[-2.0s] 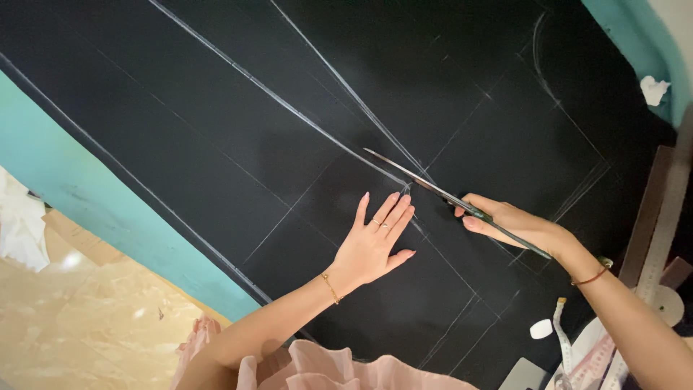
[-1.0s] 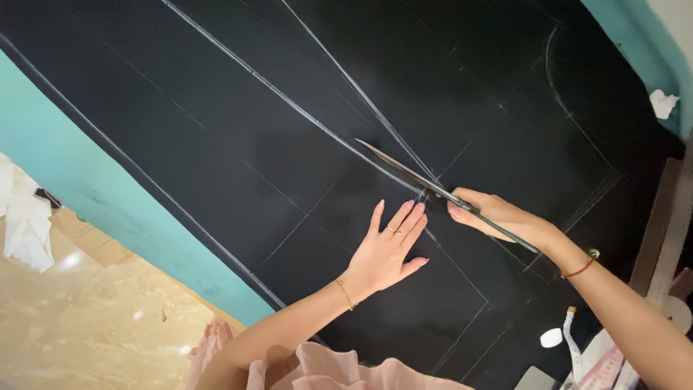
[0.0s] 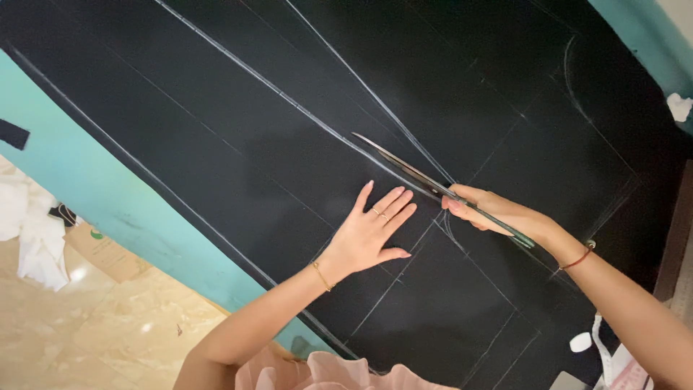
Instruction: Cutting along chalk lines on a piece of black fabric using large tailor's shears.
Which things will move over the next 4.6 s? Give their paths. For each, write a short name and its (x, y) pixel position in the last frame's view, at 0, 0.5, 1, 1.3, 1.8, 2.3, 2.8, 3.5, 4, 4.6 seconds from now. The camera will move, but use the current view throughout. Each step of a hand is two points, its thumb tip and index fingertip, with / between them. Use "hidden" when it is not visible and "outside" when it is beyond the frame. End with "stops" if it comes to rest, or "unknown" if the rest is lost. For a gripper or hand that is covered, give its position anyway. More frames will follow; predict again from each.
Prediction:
large green-handled tailor's shears: (444, 191) (436, 187) (413, 172) (407, 171) (388, 161) (378, 156) (371, 150) (356, 135) (339, 121) (313, 100)
left hand: (409, 259)/(416, 205) (408, 260)/(415, 206) (407, 263)/(414, 209) (407, 264)/(413, 210) (408, 268)/(414, 214) (358, 229)/(357, 176) (325, 210)/(318, 152) (332, 213)/(325, 156) stops
right hand: (444, 204)/(447, 213) (435, 198)/(440, 210) (413, 187)/(420, 193) (403, 181)/(418, 197) (385, 171)/(399, 187) (375, 166)/(384, 184) (368, 157)/(382, 179) (352, 141)/(367, 165) (335, 129)/(355, 151) (307, 107)/(329, 132)

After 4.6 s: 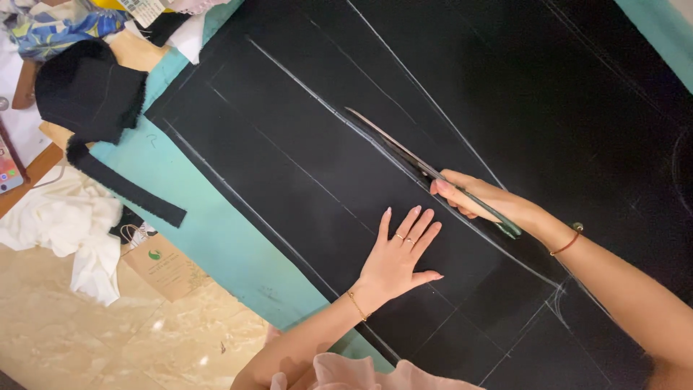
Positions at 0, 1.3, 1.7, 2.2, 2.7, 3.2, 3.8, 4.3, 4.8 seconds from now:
large green-handled tailor's shears: (432, 173) (395, 131) (398, 127) (377, 106) (365, 93) (359, 87) (347, 77) (337, 69) (329, 61)
left hand: (440, 278)/(437, 222) (327, 125)/(284, 88) (295, 90)/(254, 62) (297, 90)/(255, 61) (297, 87)/(253, 59) (299, 87)/(254, 58) stops
right hand: (436, 185)/(438, 199) (395, 139)/(402, 162) (398, 125)/(402, 157) (373, 112)/(383, 137) (359, 101)/(375, 129) (351, 89)/(369, 121) (336, 80)/(359, 112) (327, 73)/(349, 104) (317, 62)/(341, 94)

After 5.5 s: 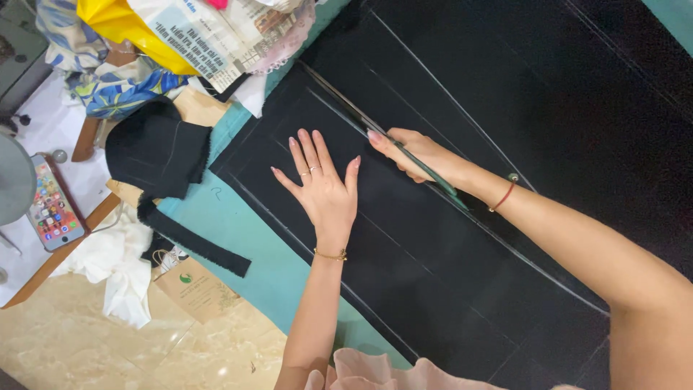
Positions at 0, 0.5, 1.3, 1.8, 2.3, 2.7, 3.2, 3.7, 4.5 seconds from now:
large green-handled tailor's shears: (381, 133) (428, 227) (372, 382) (310, 371) (265, 322) (231, 279) (215, 216) (210, 206) (208, 201)
left hand: (357, 157)/(313, 132) (356, 161)/(314, 135) (272, 185)/(244, 148) (265, 173)/(235, 137) (256, 164)/(246, 134) (225, 120)/(227, 114) (248, 131)/(245, 131) stops
right hand: (373, 136)/(391, 161) (429, 255)/(432, 255) outside/(376, 376) (296, 389)/(316, 352) (253, 344)/(262, 315) (223, 294)/(224, 288) (202, 222)/(202, 208) (207, 206)/(204, 198) (206, 198)/(197, 195)

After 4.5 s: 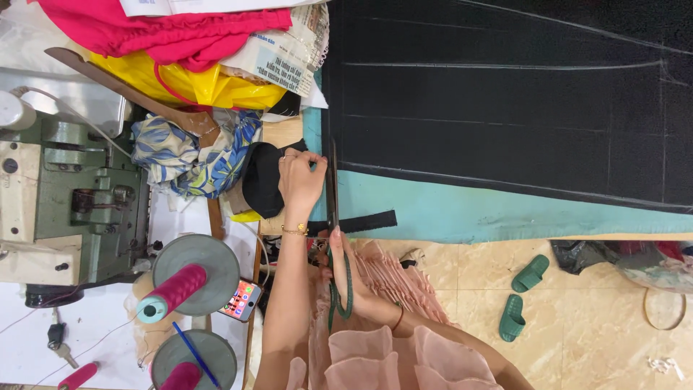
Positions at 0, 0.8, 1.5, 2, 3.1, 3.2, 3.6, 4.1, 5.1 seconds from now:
large green-handled tailor's shears: (336, 227) (339, 215) (341, 197) (343, 183) (345, 167) (344, 164) (343, 158) (343, 154) (344, 151)
right hand: (338, 224)/(320, 232) (342, 211)/(324, 226) (346, 194)/(328, 213) (345, 177)/(329, 195) (349, 159)/(333, 182) (349, 156)/(333, 179) (347, 149)/(333, 173) (345, 144)/(332, 168) (348, 140)/(334, 165)

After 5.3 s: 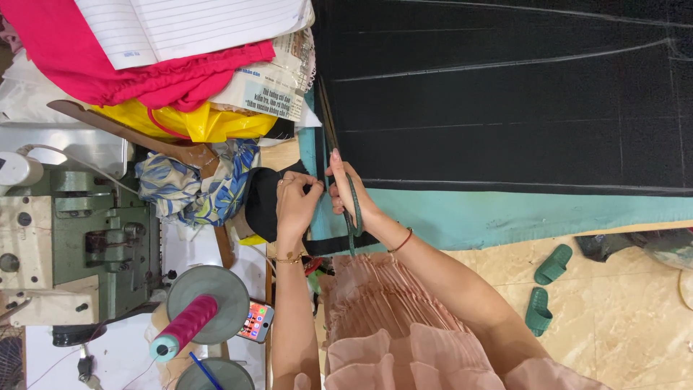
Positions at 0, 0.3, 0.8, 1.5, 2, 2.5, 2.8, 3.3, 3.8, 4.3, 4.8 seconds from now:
large green-handled tailor's shears: (336, 163) (335, 161) (351, 201) (443, 292) (494, 307) (580, 334) (575, 294) (642, 295) (675, 288) (669, 274) (671, 246)
chalk-marked black fabric panel: (522, 125) (522, 125) (522, 125) (522, 125) (522, 125) (522, 125) (522, 125) (516, 128) (504, 126) (525, 122) (538, 132)
left hand: (320, 184)/(315, 186) (320, 184)/(315, 185) (306, 181)/(303, 182) (338, 185)/(330, 183) unknown
right hand: (337, 152)/(329, 176) (336, 150)/(327, 174) (352, 209)/(352, 217) (446, 316)/(442, 289) (494, 332)/(488, 309) (576, 361)/(573, 340) (578, 347)/(573, 333) (639, 303)/(624, 291) (689, 297)/(650, 283) (688, 285)/(644, 265) (689, 254)/(643, 234)

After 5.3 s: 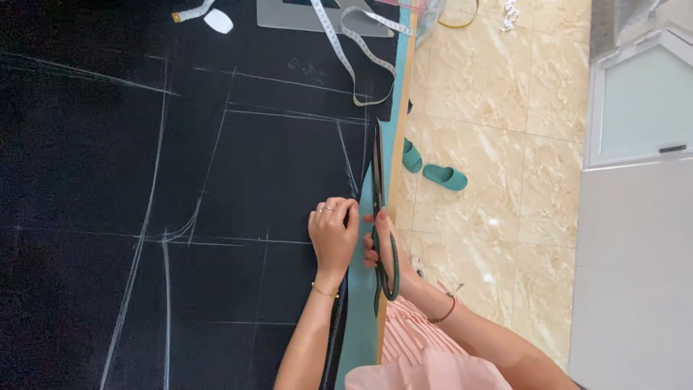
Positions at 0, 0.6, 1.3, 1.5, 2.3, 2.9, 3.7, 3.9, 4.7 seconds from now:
large green-handled tailor's shears: (380, 214) (377, 211) (378, 211) (378, 212) (413, 190) (442, 178) (429, 149) (395, 170) (294, 127)
chalk-marked black fabric panel: (260, 271) (257, 272) (258, 271) (258, 271) (260, 279) (252, 291) (261, 364) outside (260, 313)
left hand: (354, 203)/(353, 204) (355, 203)/(354, 204) (355, 203)/(354, 203) (356, 203)/(354, 203) (363, 205)/(359, 207) (378, 187)/(362, 176) (293, 257)/(287, 255) (287, 361)/(274, 351) outside
right hand: (385, 210)/(366, 221) (377, 211)/(362, 222) (381, 209)/(363, 222) (381, 208)/(363, 221) (421, 182)/(399, 198) (449, 183)/(435, 192) (445, 158)/(428, 160) (410, 183)/(394, 168) (328, 145)/(296, 113)

